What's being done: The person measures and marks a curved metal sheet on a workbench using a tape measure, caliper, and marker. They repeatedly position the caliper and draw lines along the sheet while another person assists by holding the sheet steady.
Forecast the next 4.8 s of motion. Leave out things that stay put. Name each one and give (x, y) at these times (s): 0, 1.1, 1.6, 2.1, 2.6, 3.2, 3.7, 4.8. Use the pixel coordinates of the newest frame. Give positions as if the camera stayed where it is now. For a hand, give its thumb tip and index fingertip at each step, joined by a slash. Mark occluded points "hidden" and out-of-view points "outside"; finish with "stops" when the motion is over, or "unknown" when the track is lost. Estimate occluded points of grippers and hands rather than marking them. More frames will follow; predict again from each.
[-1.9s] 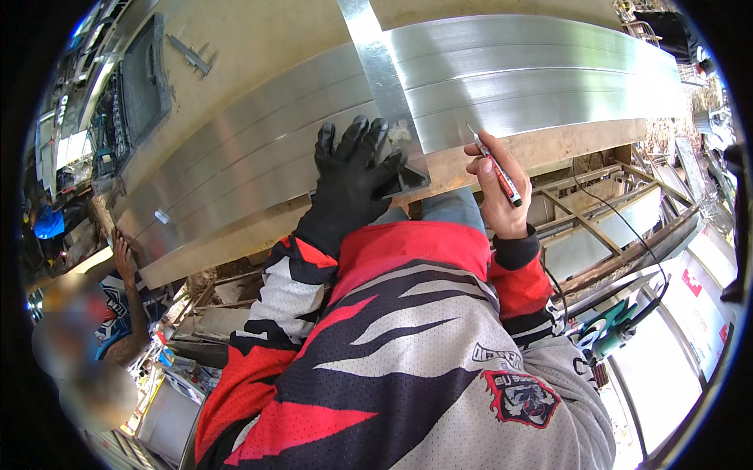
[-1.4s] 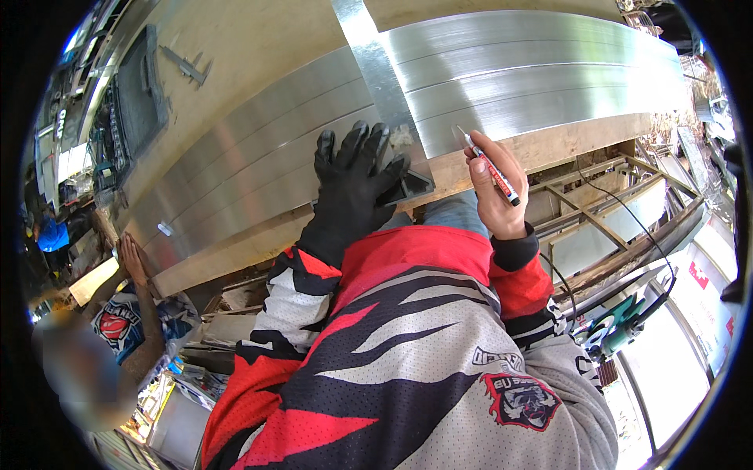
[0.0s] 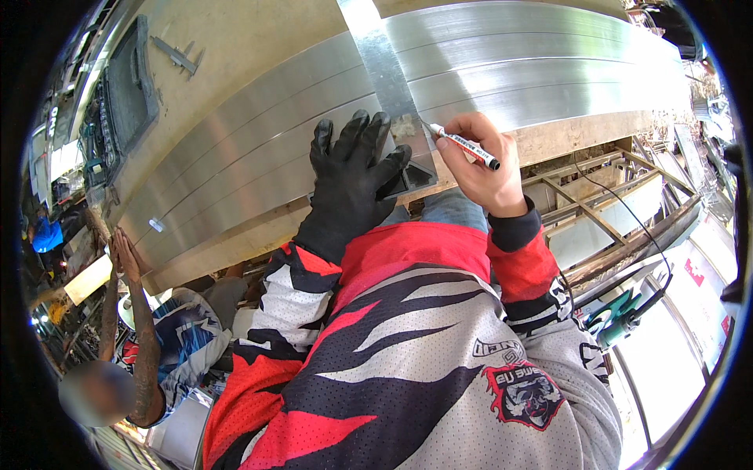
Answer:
red and white marker: (466, 147) (429, 45) (428, 41) (434, 59) (487, 60) (641, 142) (699, 150) (690, 133)
steel try square: (389, 85) (385, 74) (385, 73) (386, 72) (386, 76) (530, 51) (629, 64) (647, 60)
left hand: (386, 196)/(407, 150) (391, 198)/(404, 155) (392, 199)/(403, 159) (392, 199)/(404, 160) (391, 195)/(399, 159) (519, 183)/(546, 122) (628, 142)/(638, 119) (648, 122)/(658, 105)
right hand: (446, 143)/(451, 133) (409, 44)/(417, 35) (407, 39)/(414, 31) (416, 57)/(421, 51) (461, 51)/(468, 47) (633, 125)/(638, 121) (696, 139)/(696, 137) (688, 124)/(686, 121)

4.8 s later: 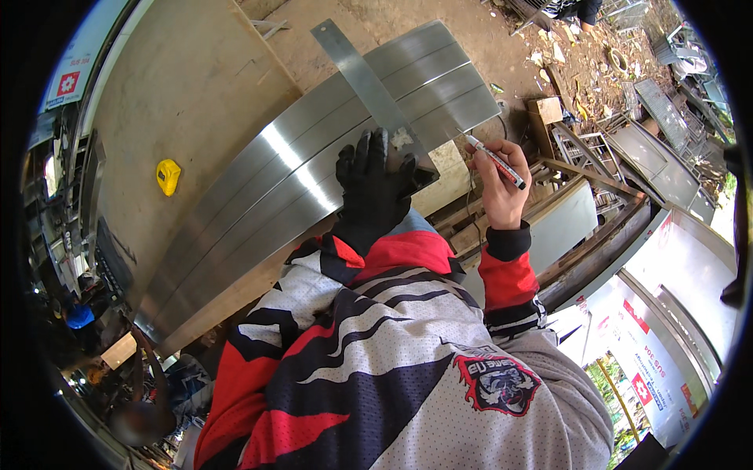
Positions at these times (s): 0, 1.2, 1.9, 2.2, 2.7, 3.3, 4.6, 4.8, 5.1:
red and white marker: (497, 162) (470, 156) (445, 151) (444, 152) (448, 169) (455, 121) (402, 79) (408, 84) (444, 75)
right hand: (479, 153)/(485, 145) (449, 150)/(455, 143) (430, 151)/(435, 140) (429, 152)/(434, 140) (435, 165)/(438, 154) (434, 123)/(438, 112) (388, 84)/(392, 73) (393, 89)/(396, 78) (425, 76)/(429, 68)

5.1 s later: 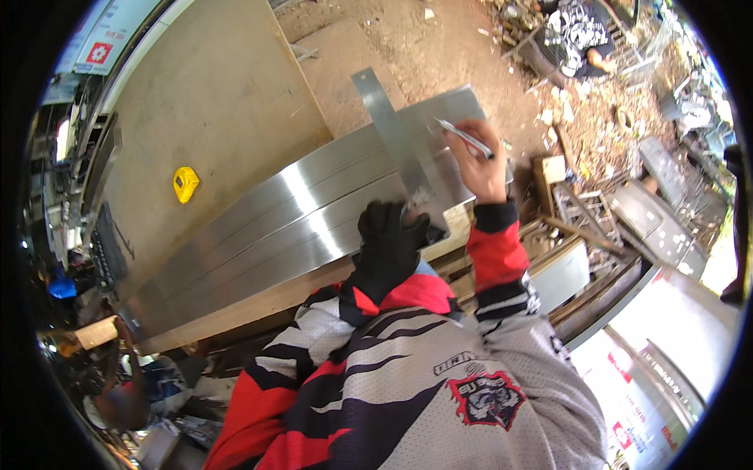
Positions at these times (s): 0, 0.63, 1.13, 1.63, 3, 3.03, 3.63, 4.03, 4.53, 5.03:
red and white marker: (468, 140) (514, 174) (336, 198) (244, 260) (275, 240) (277, 243) (172, 280) (159, 360) (156, 359) (134, 338)
steel try square: (400, 149) (267, 184) (226, 196) (170, 163) (165, 187) stops
steel vernier caliper: (126, 244) (126, 244) (126, 244) (126, 244) (128, 240) (128, 240) (115, 276) (156, 387) (145, 372) (140, 349)
left hand: (415, 245)/(425, 217) (329, 253)/(297, 228) (253, 238)/(235, 210) (187, 174)/(183, 171) (147, 232)/(148, 236) (147, 232)/(148, 236) (127, 267)/(116, 265) (159, 372)/(152, 360) (158, 364)/(156, 359) (149, 345)/(151, 344)
right hand: (452, 138)/(456, 131) (492, 154)/(489, 135) (321, 200)/(311, 184) (242, 259)/(232, 243) (269, 243)/(264, 225) (270, 244)/(265, 228) (176, 281)/(166, 276) (169, 369)/(156, 364) (161, 364)/(155, 360) (141, 340)/(135, 336)

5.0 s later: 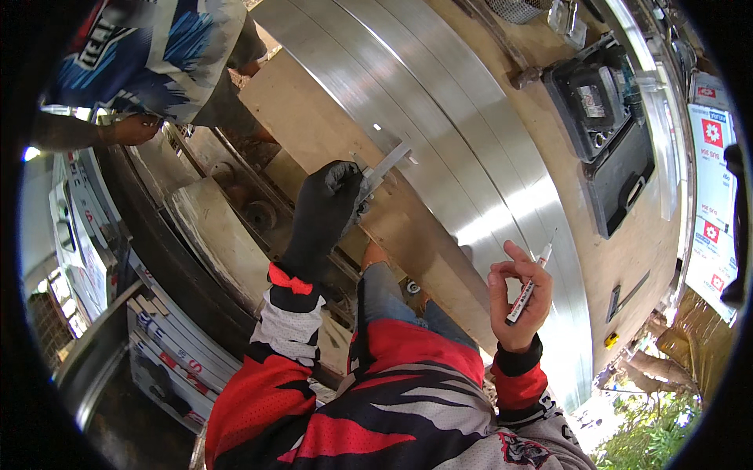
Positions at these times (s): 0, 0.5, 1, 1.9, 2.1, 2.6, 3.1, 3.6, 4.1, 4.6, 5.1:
red and white marker: (527, 290) (517, 270) (566, 292) (538, 266) (535, 258) (536, 253) (543, 262) (535, 259) (530, 247) (574, 277) (677, 383)
steel vernier caliper: (372, 182) (377, 170) (442, 255) (461, 244) (463, 242) (456, 243) (390, 153) (395, 153) (395, 155) (588, 240) hidden
left hand: (358, 175)/(363, 183) (356, 173)/(357, 179) (430, 262)/(420, 264) (453, 239)/(440, 241) (453, 238)/(441, 242) (442, 240)/(425, 242) (384, 156)/(372, 164) (385, 160)/(375, 167) (386, 160)/(374, 167) (520, 235)/(523, 174) (630, 442)/(681, 363)
right hand: (493, 276)/(515, 268) (485, 258)/(505, 248) (541, 277)/(561, 267) (527, 258)/(521, 243) (512, 251)/(516, 240) (516, 245)/(522, 239) (525, 259)/(534, 253) (515, 257)/(528, 250) (511, 249)/(523, 241) (548, 265)/(558, 239) (677, 380)/(683, 374)

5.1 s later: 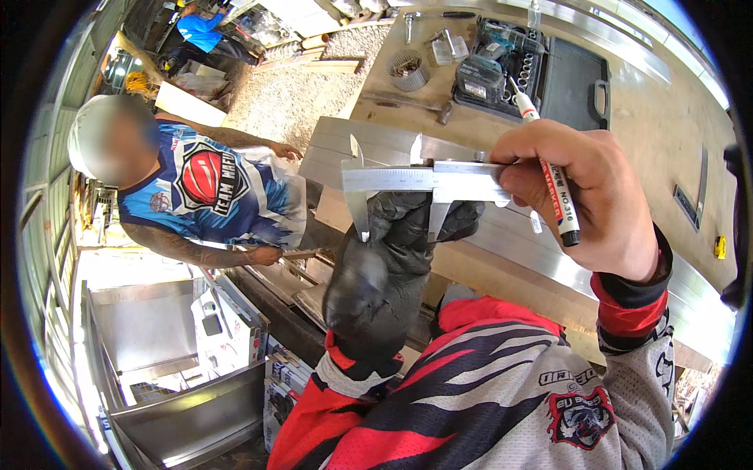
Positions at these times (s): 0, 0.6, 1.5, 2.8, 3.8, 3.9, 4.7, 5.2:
red and white marker: (551, 172) (597, 185) (568, 189) (627, 231) (603, 254) (612, 244) (603, 260) (628, 227)
steel vernier caliper: (453, 182) (477, 184) (466, 225) (484, 203) (463, 226) (471, 219) (454, 231) (482, 203)
left hand: (391, 227)/(391, 173) (348, 226)/(382, 160) (376, 194)/(412, 195) (378, 201)/(412, 156) (373, 225)/(396, 183) (373, 216)/(405, 178) (344, 225)/(377, 186) (393, 217)/(406, 167)
right hand: (513, 171)/(504, 161) (550, 178)/(538, 162) (496, 183)/(508, 174) (544, 233)/(574, 184) (524, 254)/(553, 219) (532, 247)/(563, 208) (519, 260)/(549, 219) (546, 237)/(575, 186)

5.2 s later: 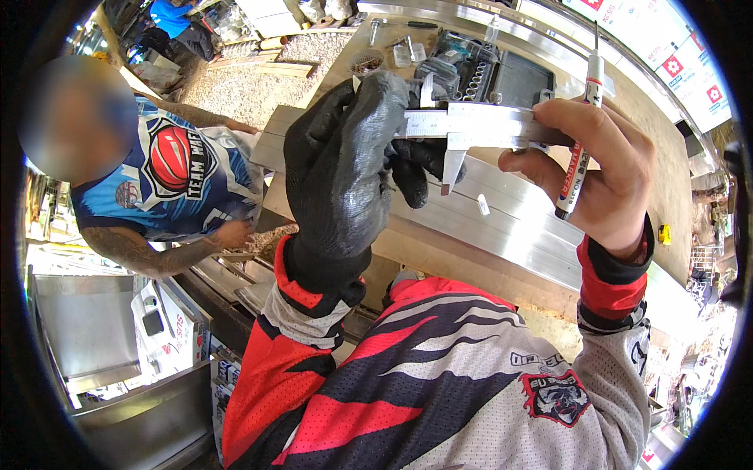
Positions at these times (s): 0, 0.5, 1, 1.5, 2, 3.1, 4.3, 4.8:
red and white marker: (584, 143) (618, 107) (553, 100) (440, 217) (497, 230) (447, 203) (444, 203) (463, 166)
steel vernier caliper: (468, 125) (487, 126) (476, 146) (405, 211) (409, 248) (410, 237) (410, 237) (408, 257)
left hand: (390, 135)/(406, 93) (398, 95)/(420, 82) (423, 93)/(438, 113) (400, 215)/(404, 207) (407, 245)/(411, 251) (407, 237)/(405, 247) (407, 239)/(407, 249) (402, 259)/(402, 264)
right hand: (516, 165)/(539, 112) (542, 98)/(553, 70) (488, 113)/(510, 92) (407, 222)/(425, 207) (473, 232)/(481, 218) (430, 204)/(434, 204) (427, 206)/(431, 205) (454, 156)/(448, 158)

